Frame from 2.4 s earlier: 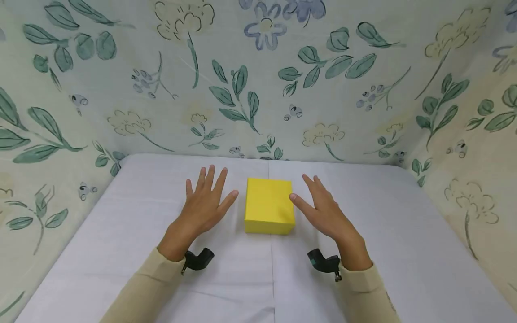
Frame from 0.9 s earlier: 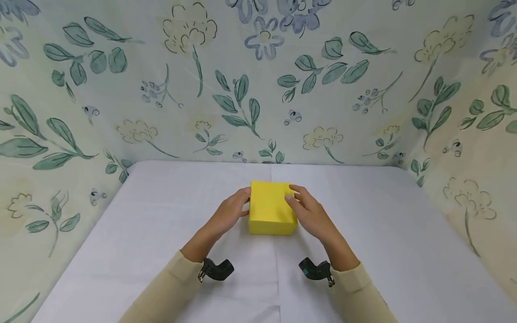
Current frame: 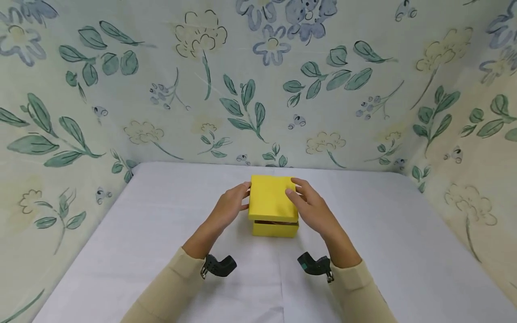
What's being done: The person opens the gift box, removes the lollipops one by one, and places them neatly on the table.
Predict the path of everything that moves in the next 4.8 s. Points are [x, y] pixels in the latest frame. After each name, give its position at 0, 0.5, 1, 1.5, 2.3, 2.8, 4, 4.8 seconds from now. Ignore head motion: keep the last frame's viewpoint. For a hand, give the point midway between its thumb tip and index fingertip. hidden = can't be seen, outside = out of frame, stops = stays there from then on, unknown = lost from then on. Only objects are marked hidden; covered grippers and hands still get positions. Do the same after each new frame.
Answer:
yellow box lid: [273, 197] [246, 186] [228, 190] [215, 186] [209, 193] [207, 194] stops
left hand: [254, 182] [226, 169] [210, 167] [195, 174] [188, 183] [185, 189] [181, 201] [182, 201]
right hand: [292, 185] [269, 169] [254, 170] [238, 179] [229, 187] [227, 193] [221, 210] [221, 209]

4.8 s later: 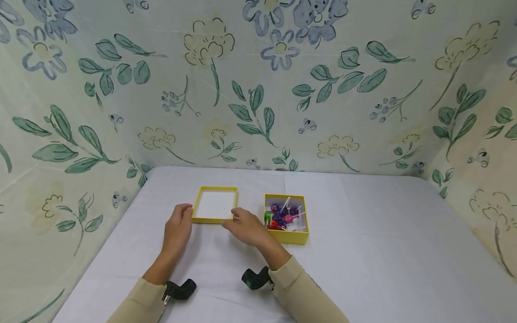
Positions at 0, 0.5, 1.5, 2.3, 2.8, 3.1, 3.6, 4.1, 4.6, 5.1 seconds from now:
left hand: [192, 207] [198, 201] [237, 192] [266, 200] stops
right hand: [230, 216] [232, 208] [270, 190] [283, 204] [280, 213] [279, 217] [279, 220] [280, 220] [279, 218] [282, 208]

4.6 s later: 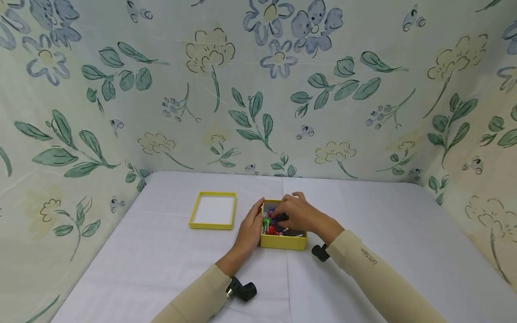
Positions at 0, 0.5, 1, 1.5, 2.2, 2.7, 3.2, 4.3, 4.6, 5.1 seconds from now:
purple lollipop with pink tip: [275, 221] [277, 212] [288, 203] [298, 201] [308, 203] [314, 207] [317, 209] stops
right hand: [278, 223] [281, 213] [292, 205] [303, 202] [312, 203] [318, 206] [322, 209] stops

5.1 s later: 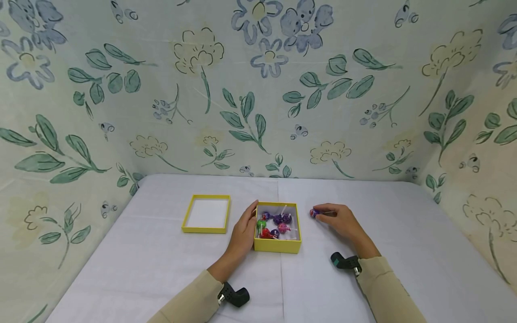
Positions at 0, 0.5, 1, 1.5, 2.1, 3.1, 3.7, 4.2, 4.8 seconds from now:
right hand: [320, 213] [319, 213] [319, 213] [319, 212] [321, 210] [321, 207] [315, 205] [308, 205] [297, 204]

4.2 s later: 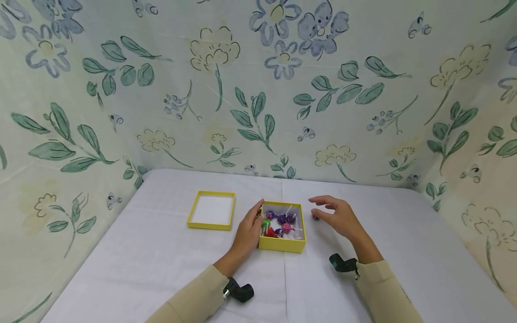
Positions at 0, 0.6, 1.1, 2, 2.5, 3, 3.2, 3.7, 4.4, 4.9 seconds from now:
right hand: [314, 206] [304, 204] [296, 206] [290, 211] [285, 217] [282, 220] [282, 219] [280, 220] [281, 222] [281, 216]

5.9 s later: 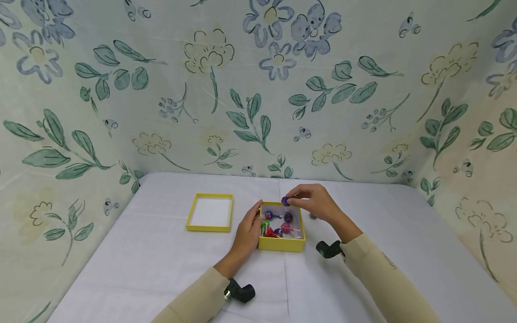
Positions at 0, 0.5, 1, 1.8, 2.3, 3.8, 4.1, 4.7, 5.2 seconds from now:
purple lollipop: [285, 201] [297, 201] [307, 203] [315, 209] [319, 215] [317, 220] stops
right hand: [291, 201] [302, 200] [312, 202] [322, 208] [325, 214] [324, 221] stops

